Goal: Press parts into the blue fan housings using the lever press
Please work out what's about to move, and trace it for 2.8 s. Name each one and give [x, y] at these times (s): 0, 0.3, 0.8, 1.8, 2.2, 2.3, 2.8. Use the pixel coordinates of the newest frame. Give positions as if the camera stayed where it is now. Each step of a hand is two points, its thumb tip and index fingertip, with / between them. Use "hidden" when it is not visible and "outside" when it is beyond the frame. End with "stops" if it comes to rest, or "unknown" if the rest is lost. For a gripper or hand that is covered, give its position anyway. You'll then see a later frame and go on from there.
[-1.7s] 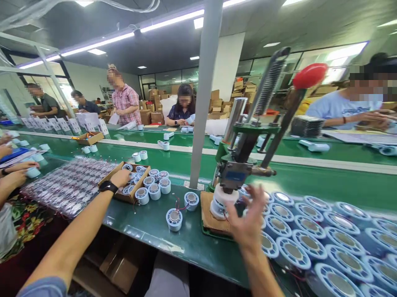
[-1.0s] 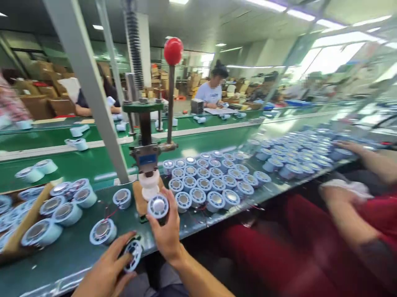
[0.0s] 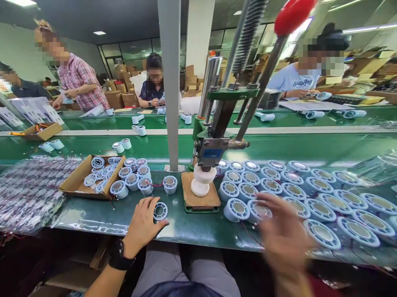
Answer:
blue fan housing: [170, 184] [169, 179] [172, 213] [180, 223] stops
blue slotted ring cover: [159, 211] [156, 211] [155, 212] [180, 221] stops
left hand: [161, 217]/[160, 199] [156, 218]/[156, 199] [158, 217]/[159, 206] [178, 229]/[181, 202] [178, 231]/[174, 199] [178, 231]/[176, 198] [183, 228]/[180, 209]
right hand: [210, 204]/[208, 185] [158, 188]/[159, 177] [171, 219]/[163, 202] [181, 231]/[185, 202] [185, 234]/[186, 200] [187, 237]/[184, 201] [200, 228]/[187, 192]

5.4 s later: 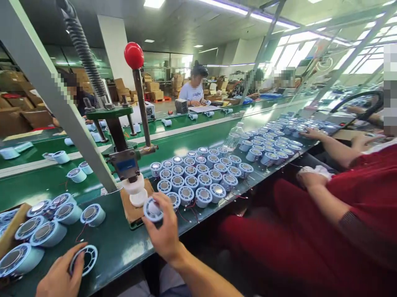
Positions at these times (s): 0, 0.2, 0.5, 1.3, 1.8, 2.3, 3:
press lever with red knob: [134, 55] [134, 55] [134, 55] [134, 55] hidden hidden [137, 66]
blue fan housing: [154, 210] [233, 188] hidden hidden hidden hidden hidden
blue fan housing: [93, 215] [93, 215] [93, 215] [86, 216] [111, 255] [110, 254] [122, 200]
blue slotted ring cover: [153, 209] [235, 187] hidden hidden hidden hidden hidden
blue slotted ring cover: hidden [81, 259] [81, 263] [77, 271] [114, 252] [113, 252] [123, 198]
right hand: [150, 211]/[156, 193] [223, 186]/[234, 178] unknown

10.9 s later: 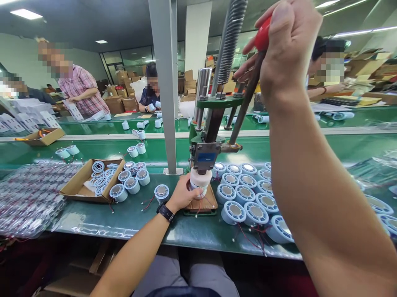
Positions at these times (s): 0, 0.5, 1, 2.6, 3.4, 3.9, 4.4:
blue fan housing: [198, 188] [199, 189] [199, 189] [326, 255] hidden hidden hidden
blue fan housing: [161, 193] [164, 196] [146, 182] [164, 181] [143, 189] stops
blue fan housing: hidden hidden hidden hidden [157, 194] [160, 202] [177, 222]
blue slotted ring cover: hidden hidden hidden hidden hidden [94, 182] [162, 211]
left hand: [205, 189]/[203, 176] [162, 199]/[171, 187] [150, 189]/[151, 179] [163, 182]/[172, 176] [102, 185]/[101, 182] [92, 179]/[98, 176] [159, 211]/[168, 202]

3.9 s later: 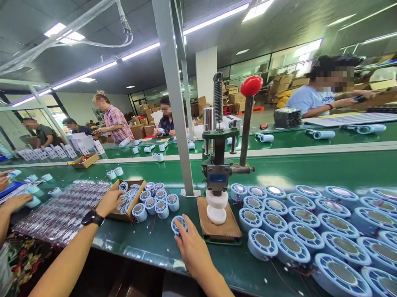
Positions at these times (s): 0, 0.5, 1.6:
blue fan housing: [179, 225] [196, 250] [196, 251]
blue slotted ring cover: [121, 199] [180, 233] [195, 243]
left hand: [119, 196]/[124, 194] [177, 233]/[186, 224] [196, 250]/[187, 222]
right hand: [179, 234]/[172, 220] [195, 255]/[189, 242] [196, 253]/[195, 228]

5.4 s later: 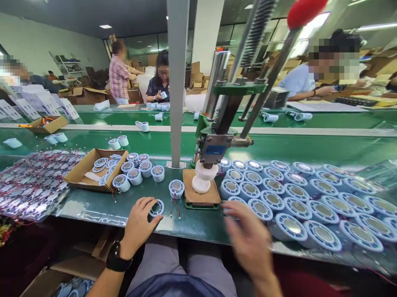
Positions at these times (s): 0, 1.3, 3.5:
blue fan housing: [176, 189] [173, 210] [201, 181]
blue fan housing: [158, 173] [158, 173] [170, 195]
blue slotted ring cover: [156, 208] [173, 208] hidden
left hand: [158, 214]/[158, 201] [175, 215]/[169, 193] [172, 198]/[175, 195]
right hand: [206, 210]/[200, 196] [179, 220]/[173, 198] unknown

